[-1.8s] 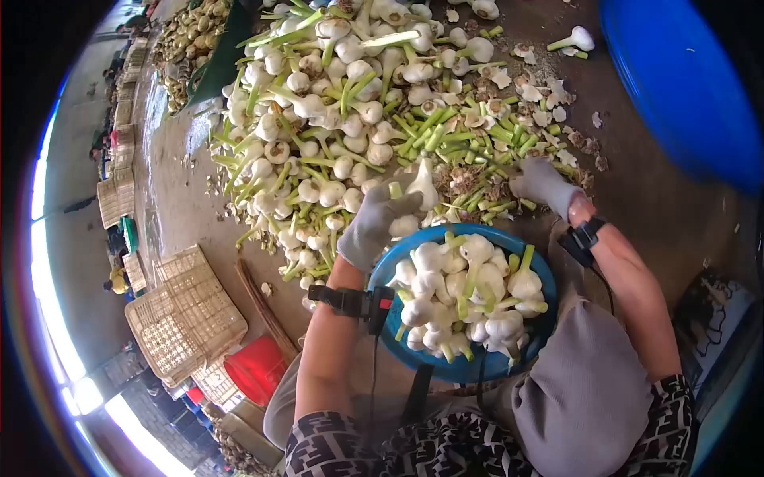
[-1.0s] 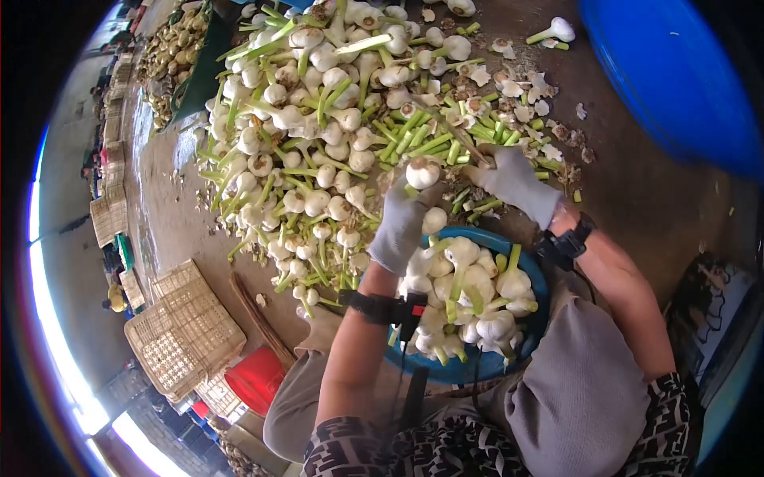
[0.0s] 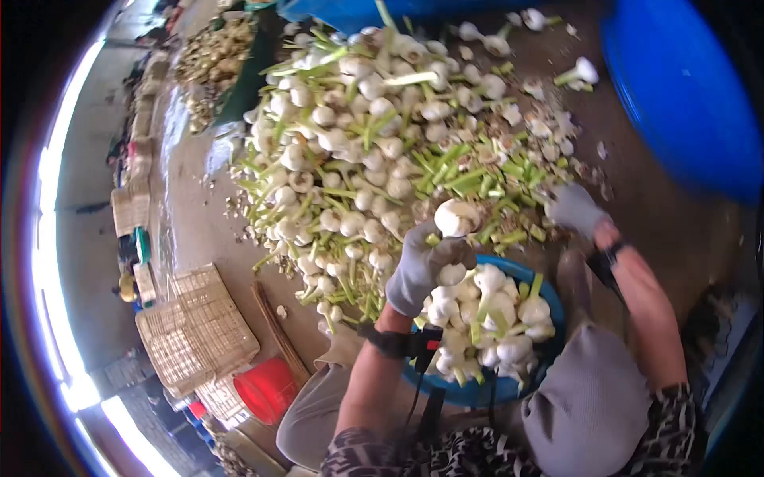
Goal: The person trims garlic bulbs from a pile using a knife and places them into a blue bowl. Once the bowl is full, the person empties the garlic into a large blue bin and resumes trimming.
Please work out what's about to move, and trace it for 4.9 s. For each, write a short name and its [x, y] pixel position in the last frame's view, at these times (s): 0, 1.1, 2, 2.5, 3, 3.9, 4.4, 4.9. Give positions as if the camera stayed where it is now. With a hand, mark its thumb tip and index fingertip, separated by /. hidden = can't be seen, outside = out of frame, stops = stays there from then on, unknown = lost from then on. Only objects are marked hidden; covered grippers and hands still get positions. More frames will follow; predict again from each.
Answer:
large knife with wooden handle: [534, 194] [508, 202] [556, 163] [500, 185] [528, 194] [464, 202] [471, 231] [472, 222]
white garlic bulb: hidden [474, 188] [507, 196] [490, 221] hidden hidden hidden hidden
white garlic bulb: hidden hidden hidden hidden hidden [464, 248] [447, 213] [463, 225]
left hand: [458, 235]/[470, 233] [491, 204]/[487, 195] [514, 219]/[504, 187] [490, 203]/[488, 200] [355, 187]/[337, 195] [464, 228]/[466, 227] [464, 220]/[462, 213] [480, 229]/[469, 217]
right hand: [547, 205]/[548, 194] [515, 214]/[519, 203] [546, 183]/[535, 191] [526, 207]/[520, 197] [546, 222]/[556, 218] [494, 217]/[493, 208] [508, 234]/[508, 221] [516, 211]/[514, 200]

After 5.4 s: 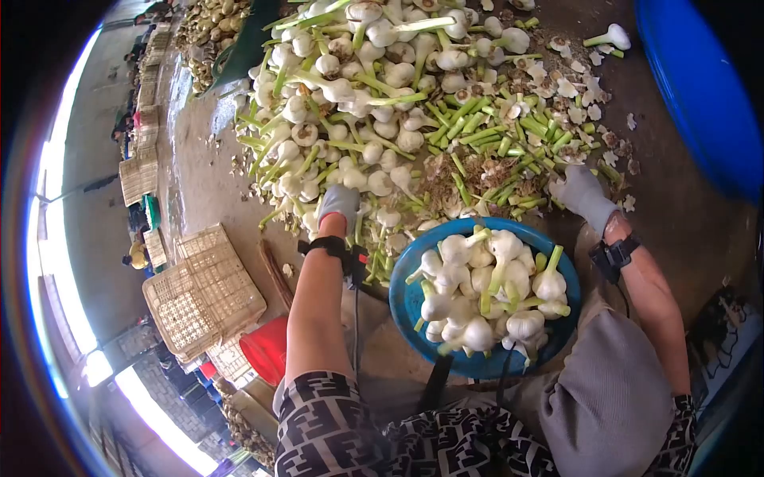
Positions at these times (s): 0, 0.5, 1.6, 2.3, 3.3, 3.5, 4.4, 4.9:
large knife with wooden handle: [543, 169] [495, 164] [507, 116] [525, 152] [560, 134] [549, 123] [537, 146] [473, 163]
white garlic bulb: hidden [443, 158] [508, 182] hidden hidden hidden hidden hidden
white garlic bulb: hidden hidden hidden [382, 182] [469, 196] [535, 165] [476, 274] [476, 274]
left hand: [357, 198]/[348, 196] [465, 172]/[463, 159] [511, 164]/[529, 163] [396, 188]/[372, 172] [503, 208]/[480, 170] [522, 178]/[508, 132] [367, 137]/[372, 148] [477, 183]/[477, 183]
right hand: [553, 183]/[565, 178] [512, 184]/[510, 172] [521, 165]/[517, 157] [544, 185]/[558, 179] [556, 162]/[559, 159] [540, 133]/[524, 140] [552, 183]/[567, 178] [512, 177]/[513, 169]

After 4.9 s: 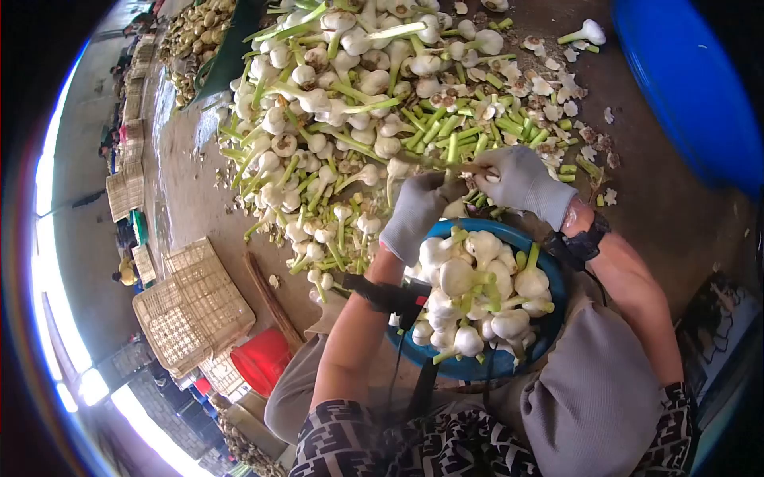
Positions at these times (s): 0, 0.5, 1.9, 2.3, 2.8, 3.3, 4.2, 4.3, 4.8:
large knife with wooden handle: [448, 166] [441, 199] [493, 152] [470, 162] [465, 177] [535, 124] [513, 169] [516, 169] [529, 147]
white garlic bulb: [451, 207] [438, 176] hidden hidden hidden hidden hidden hidden hidden
white garlic bulb: hidden hidden [325, 219] [432, 162] [454, 176] [518, 162] hidden hidden hidden
white garlic bulb: hidden hidden hidden [380, 167] [380, 167] [380, 167] [375, 163] [383, 166] [437, 192]
left hand: [452, 185]/[453, 185] [469, 198]/[461, 186] [335, 229]/[336, 233] [453, 177]/[447, 163] [479, 189]/[475, 181] [493, 174]/[473, 129] [383, 152]/[375, 156] [395, 155]/[394, 158] [452, 184]/[447, 179]
right hand: [487, 177]/[489, 169] [486, 199]/[485, 184] [512, 181]/[523, 176] [487, 183]/[488, 169] [502, 183]/[498, 175] [528, 132]/[514, 141] [520, 185]/[522, 173] [521, 182]/[523, 171] [538, 172]/[539, 165]

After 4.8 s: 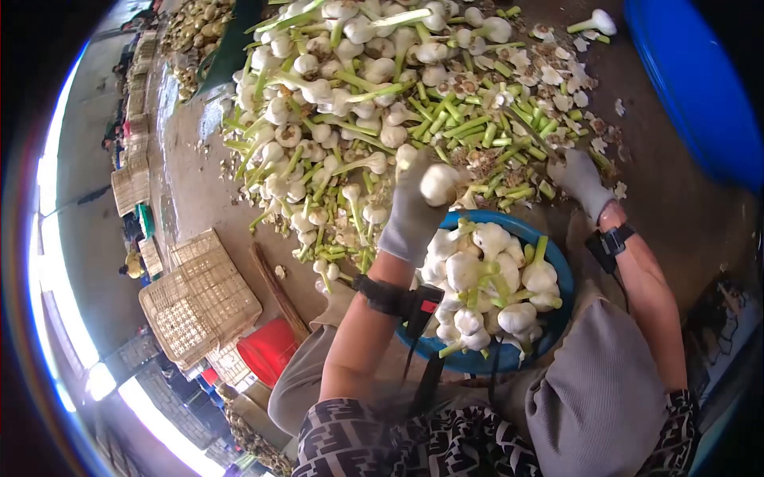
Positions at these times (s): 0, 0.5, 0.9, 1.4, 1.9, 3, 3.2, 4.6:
large knife with wooden handle: [535, 137] [449, 192] [542, 145] [541, 144] [483, 154] [550, 143] [534, 135] [557, 115]
white garlic bulb: [439, 185] [449, 170] [407, 201] hidden hidden hidden hidden hidden
white garlic bulb: hidden hidden hidden [315, 90] [455, 200] [473, 264] hidden hidden
left hand: [454, 176]/[450, 170] [476, 194]/[467, 174] [429, 186]/[440, 179] [349, 107]/[344, 94] [452, 172]/[458, 179] [483, 234]/[484, 220] [348, 123]/[336, 128] [487, 197]/[468, 161]
right hand: [544, 163]/[545, 156] [495, 193]/[496, 173] [550, 155]/[552, 145] [555, 168]/[558, 158] [520, 172]/[519, 166] [565, 159]/[570, 154] [552, 166]/[558, 161] [552, 161]/[553, 161]

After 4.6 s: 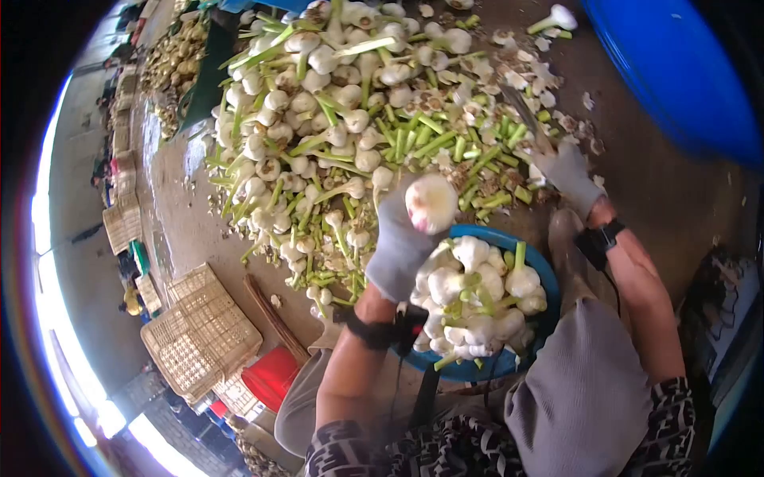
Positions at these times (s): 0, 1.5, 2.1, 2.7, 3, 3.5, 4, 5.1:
large knife with wooden handle: [528, 119] [451, 168] [450, 174] [509, 113] [455, 122] [502, 144] [476, 163] [485, 169]
white garlic bulb: hidden [411, 167] [434, 170] [496, 157] [465, 183] hidden hidden hidden
white garlic bulb: hidden hidden hidden hidden hidden hidden [382, 197] [435, 192]
left hand: [461, 211]/[439, 179] [428, 180]/[420, 166] [459, 185]/[452, 175] [466, 173]/[466, 126] [475, 188]/[475, 162] [352, 156]/[350, 138] [383, 191]/[389, 183] [454, 195]/[448, 185]
right hand: [526, 166]/[528, 165] [473, 187]/[474, 170] [480, 179]/[479, 172] [507, 130]/[497, 139] [483, 160]/[474, 151] [523, 176]/[536, 174] [489, 180]/[490, 171] [512, 172]/[510, 163]

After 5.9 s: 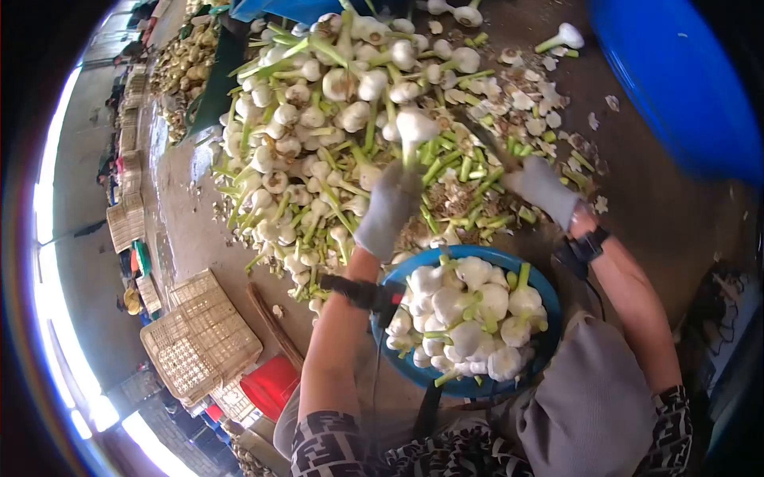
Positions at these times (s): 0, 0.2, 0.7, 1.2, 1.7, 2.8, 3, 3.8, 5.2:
large knife with wooden handle: [489, 143] [481, 182] [512, 175] [525, 134] [527, 162] [534, 149] [539, 170] [505, 235] hidden
small blue plastic bowl: [468, 321] [468, 321] [468, 321] [468, 321] [468, 321] [468, 321] [468, 321] [465, 305] hidden
white garlic bulb: [415, 125] [446, 178] [455, 208] [502, 186] [450, 202] [424, 246] [391, 342] hidden hidden
left hand: [417, 170]/[418, 165] [457, 192]/[455, 179] [478, 218]/[468, 197] [461, 184]/[439, 158] [447, 186]/[449, 180] [406, 227]/[422, 231] [393, 323]/[396, 319] [389, 363]/[400, 355] unknown
right hand: [504, 179]/[509, 174] [487, 197]/[489, 184] [525, 181]/[523, 177] [502, 157]/[494, 163] [531, 177]/[534, 173] [533, 181]/[538, 168] [546, 213]/[553, 214] [527, 267]/[541, 251] unknown

